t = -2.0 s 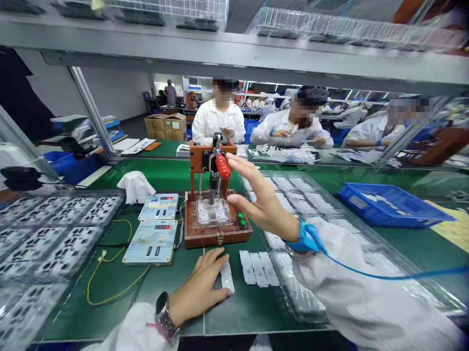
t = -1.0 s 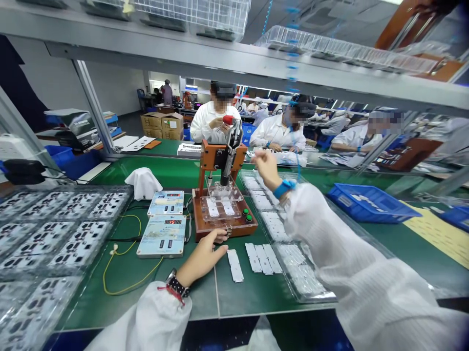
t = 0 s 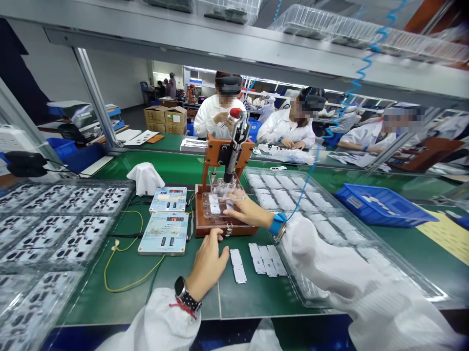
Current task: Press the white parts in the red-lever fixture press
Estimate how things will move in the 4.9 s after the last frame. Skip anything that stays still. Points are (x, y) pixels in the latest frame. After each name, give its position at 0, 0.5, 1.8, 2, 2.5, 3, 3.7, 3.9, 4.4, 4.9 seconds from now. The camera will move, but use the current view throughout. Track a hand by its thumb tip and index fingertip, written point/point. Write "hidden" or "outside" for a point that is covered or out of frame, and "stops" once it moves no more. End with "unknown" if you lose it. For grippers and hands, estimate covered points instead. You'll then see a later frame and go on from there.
white plastic plate: (230, 205) (224, 208) (308, 264) (310, 264) (306, 269) hidden hidden hidden hidden hidden
white plastic plate: (215, 205) (215, 207) (303, 260) (304, 260) (302, 265) hidden hidden hidden hidden hidden
white plastic plate: (238, 265) (238, 265) (238, 265) (238, 265) (238, 265) (234, 261) (216, 205) stops
white plastic plate: (256, 258) (256, 258) (256, 258) (256, 258) (256, 258) (258, 259) (238, 208) (232, 205) stops
left hand: (223, 247)/(223, 235) (226, 248)/(226, 236) (232, 250)/(233, 245) (233, 250)/(233, 245) (232, 251)/(233, 246) (234, 273)/(241, 247) (219, 208)/(220, 195) (218, 205)/(214, 193) (222, 212)/(218, 198) (225, 212)/(223, 198)
right hand: (223, 212)/(217, 201) (213, 213)/(208, 206) (305, 269)/(301, 259) (304, 262)/(301, 246) (317, 276)/(296, 266) (264, 277)/(251, 247) (238, 217)/(231, 199) (231, 211)/(225, 197) (231, 212)/(223, 200) (231, 210)/(223, 200)

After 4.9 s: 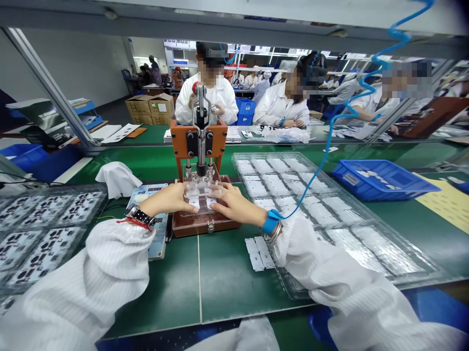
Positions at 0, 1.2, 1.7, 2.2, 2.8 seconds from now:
red-handled press lever: (196, 89) (196, 87) (202, 147) (205, 150) (205, 150)
left hand: (201, 211)/(201, 194) (192, 205)/(191, 188) (150, 244)/(154, 204) unknown
right hand: (210, 206)/(203, 196) (189, 58)/(191, 73) (204, 150)/(186, 159) (250, 191)/(230, 191) (257, 251)/(247, 252)

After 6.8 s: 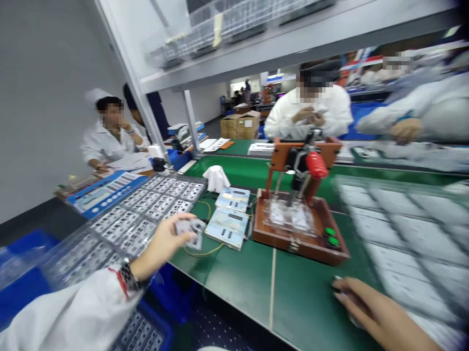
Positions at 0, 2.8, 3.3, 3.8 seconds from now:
white plastic plate: (277, 214) (277, 214) (278, 216) (308, 221)
white plastic plate: (299, 218) (300, 219) (291, 219) (315, 224)
white plastic plate: (191, 233) (322, 293) stops
white plastic plate: (191, 233) (304, 281) stops
white plate with black patches: (191, 233) (302, 292) stops
white plastic plate: (191, 233) (324, 312) stops
right hand: (336, 294)/(335, 290) (296, 223)/(290, 216) (280, 221)/(272, 213) (300, 229)/(303, 215)

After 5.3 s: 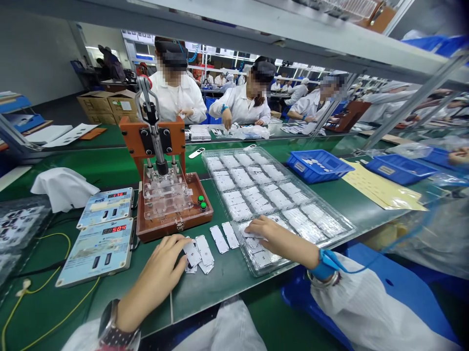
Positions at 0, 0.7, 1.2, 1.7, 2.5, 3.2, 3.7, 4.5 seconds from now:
white plastic plate: (204, 249) (204, 249) (204, 249) (206, 254) (186, 201) (179, 200) stops
white plastic plate: (192, 252) (192, 252) (192, 252) (192, 252) (197, 257) (160, 203) stops
left hand: (184, 254)/(193, 243) (177, 248)/(185, 237) unknown
right hand: (263, 239)/(245, 237) (259, 229)/(246, 230) (226, 244)/(217, 248) (210, 271)/(195, 245) (186, 209)/(174, 194) (178, 208)/(175, 203) (177, 207)/(169, 195) (173, 209)/(168, 193)

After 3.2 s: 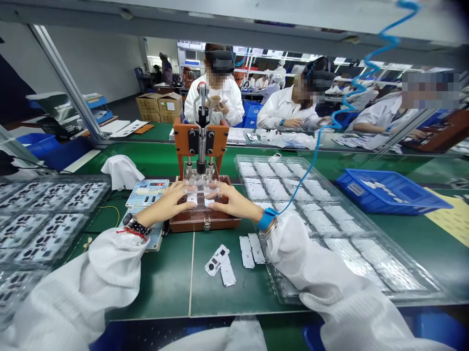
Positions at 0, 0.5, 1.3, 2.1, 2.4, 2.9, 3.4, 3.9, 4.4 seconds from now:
red-handled press lever: (201, 89) (201, 89) (201, 89) (201, 89) (201, 89) (201, 89) (201, 89) (200, 85) (197, 142)
left hand: (196, 204)/(198, 191) (198, 204)/(203, 190) (197, 204)/(208, 189) (197, 205)/(204, 191) (199, 205)/(203, 187) (199, 205)/(204, 187) (191, 200)/(194, 193) (181, 197)/(188, 186) (146, 241)/(157, 202)
right hand: (208, 207)/(206, 201) (207, 206)/(202, 193) (203, 207)/(201, 191) (208, 202)/(204, 195) (208, 204)/(203, 190) (206, 201)/(202, 195) (218, 190)/(212, 189) (198, 67)/(200, 86) (201, 161)/(183, 163)

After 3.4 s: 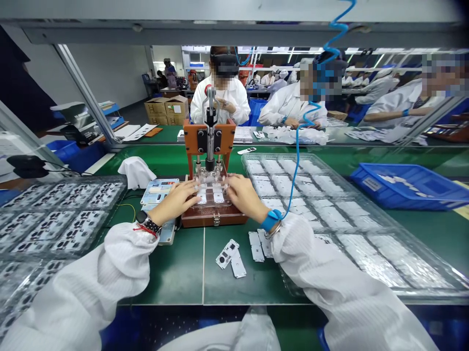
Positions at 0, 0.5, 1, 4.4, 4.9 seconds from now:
red-handled press lever: (209, 92) (208, 88) (207, 140) (212, 146) (212, 146)
left hand: (201, 196)/(203, 190) (192, 193)/(197, 183) (161, 235)/(169, 199) (150, 256)/(164, 218) outside/(129, 325)
right hand: (226, 186)/(221, 186) (205, 71)/(207, 88) (211, 157)/(194, 159) unknown

